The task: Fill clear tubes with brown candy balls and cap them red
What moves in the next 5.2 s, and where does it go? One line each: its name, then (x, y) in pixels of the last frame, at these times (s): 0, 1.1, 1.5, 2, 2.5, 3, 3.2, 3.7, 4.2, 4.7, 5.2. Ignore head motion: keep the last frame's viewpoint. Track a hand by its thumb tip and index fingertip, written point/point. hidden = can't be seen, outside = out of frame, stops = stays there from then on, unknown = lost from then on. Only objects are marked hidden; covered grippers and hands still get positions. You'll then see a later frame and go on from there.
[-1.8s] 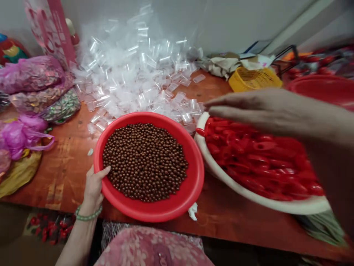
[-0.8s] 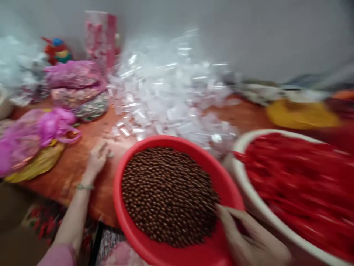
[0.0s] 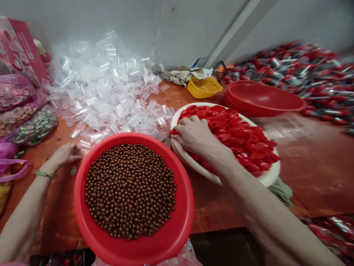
clear plastic tube: hidden hidden hidden (131, 183) (131, 179) (129, 187) (127, 184) (111, 186) (135, 189) (131, 180) (115, 192)
red plastic cap: hidden hidden hidden hidden hidden hidden hidden hidden hidden (178, 148) (133, 188)
left hand: (81, 156)/(77, 154) (113, 168)/(111, 174) (118, 183)/(126, 184) (133, 198)/(139, 179) (132, 187)/(140, 185) (132, 198)/(137, 199) (130, 193)/(137, 189) (126, 193)/(129, 187) (147, 195)/(146, 188) (143, 194)/(147, 178) (130, 196)/(127, 182)

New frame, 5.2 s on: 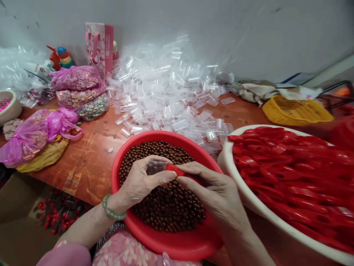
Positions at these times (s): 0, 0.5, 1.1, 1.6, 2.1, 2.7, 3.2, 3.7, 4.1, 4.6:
clear plastic tube: (158, 167) (152, 173) (149, 167) (153, 168) (149, 168) (149, 172) (154, 169) (160, 179) (158, 189) (155, 184)
red plastic cap: (175, 171) (177, 175) (189, 167) (206, 166) (191, 166) (173, 167) (168, 158) (173, 166) (162, 178) (157, 176)
left hand: (176, 173)/(170, 165) (169, 176)/(166, 175) (158, 174)/(165, 164) (162, 172)/(167, 166) (161, 177)/(161, 165) (161, 181)/(160, 172) (163, 176)/(164, 169) (171, 190)/(172, 186) (172, 199)/(166, 199) (166, 191)/(165, 190)
right hand: (178, 177)/(176, 168) (176, 174)/(181, 166) (185, 166)/(184, 156) (208, 161)/(204, 154) (169, 188)/(167, 190) (157, 168)/(158, 168) (165, 156)/(158, 149) (171, 169)/(177, 160) (159, 181)/(162, 171) (158, 179)/(160, 169)

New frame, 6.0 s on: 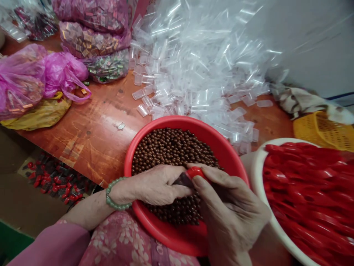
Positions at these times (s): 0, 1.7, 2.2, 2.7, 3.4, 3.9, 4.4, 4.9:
clear plastic tube: hidden hidden hidden hidden (142, 107) (191, 178) (193, 174) (195, 170)

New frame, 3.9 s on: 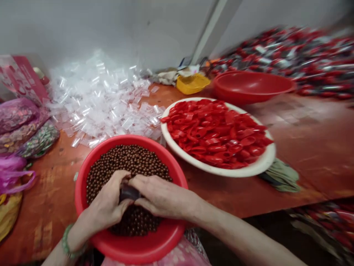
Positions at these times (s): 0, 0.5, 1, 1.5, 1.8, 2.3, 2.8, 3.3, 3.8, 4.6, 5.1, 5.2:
clear plastic tube: (129, 194) (127, 190) (126, 186) (118, 182) (120, 187) (108, 183) (116, 187) (123, 188) (123, 187) (124, 175) (124, 176) (122, 179)
red plastic cap: hidden hidden hidden hidden hidden hidden hidden hidden hidden (196, 120) (134, 165) (128, 171)
left hand: (128, 196)/(130, 176) (125, 182)/(122, 168) (131, 194)/(124, 165) (129, 186)/(126, 179) (132, 191)/(130, 185) (123, 184)/(120, 184) (127, 190)/(125, 190) (134, 193)/(132, 192) (135, 191)/(132, 190) (137, 176)/(135, 175) (134, 179)/(136, 177) (133, 180)/(136, 179)
right hand: (139, 199)/(132, 190) (147, 189)/(144, 191) (130, 191)/(122, 185) (130, 185)/(121, 178) (124, 190)/(125, 188) (144, 188)/(136, 183) (192, 136)/(196, 139) (195, 134)/(198, 131) (187, 140)/(193, 139) (194, 123)/(196, 125) (139, 170)/(137, 166) (135, 173)/(130, 171)

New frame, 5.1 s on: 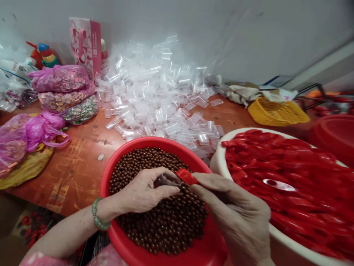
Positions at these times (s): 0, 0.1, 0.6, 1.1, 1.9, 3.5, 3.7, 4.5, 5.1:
clear plastic tube: (167, 181) (162, 182) (158, 184) hidden hidden hidden hidden hidden hidden
red plastic cap: (187, 177) (178, 180) (167, 182) (176, 181) (160, 185) hidden hidden hidden hidden
handful of brown candy balls: hidden hidden hidden hidden hidden hidden hidden (167, 180) (178, 182)
left hand: (182, 192)/(182, 189) (180, 192)/(181, 192) (179, 186)/(173, 187) (170, 175)/(168, 194) (160, 171)/(160, 189) (46, 224)/(54, 230) unknown
right hand: (191, 185)/(193, 180) (185, 186)/(184, 181) (181, 197)/(173, 195) (175, 187)/(174, 178) (149, 196)/(162, 175) (147, 186)/(148, 171) (141, 187)/(147, 176) (161, 159)/(160, 175) (181, 153)/(174, 166)

